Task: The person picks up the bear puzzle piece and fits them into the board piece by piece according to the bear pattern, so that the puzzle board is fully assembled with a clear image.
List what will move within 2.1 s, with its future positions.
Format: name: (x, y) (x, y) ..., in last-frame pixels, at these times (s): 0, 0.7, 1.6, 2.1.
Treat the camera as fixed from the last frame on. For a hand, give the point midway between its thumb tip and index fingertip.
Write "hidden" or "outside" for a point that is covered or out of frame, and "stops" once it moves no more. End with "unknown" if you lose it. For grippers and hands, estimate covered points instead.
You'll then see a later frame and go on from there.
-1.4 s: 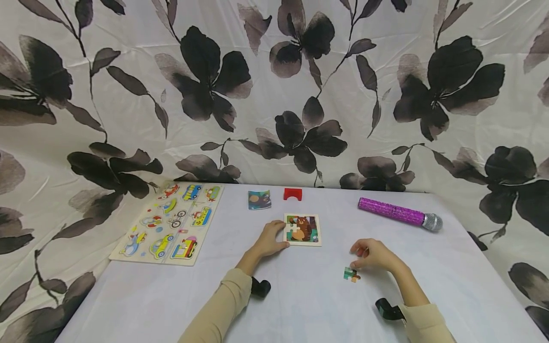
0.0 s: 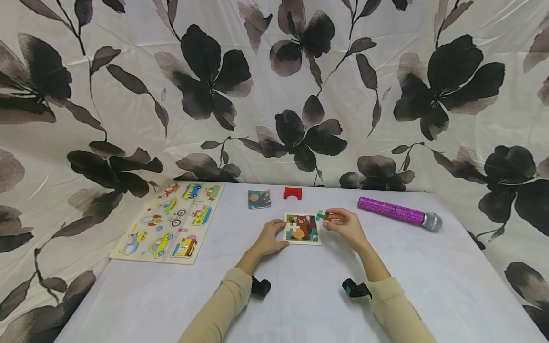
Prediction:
green and orange bear puzzle piece: (323, 216) (293, 229) stops
right hand: (317, 216) (287, 222) (285, 226) (287, 227)

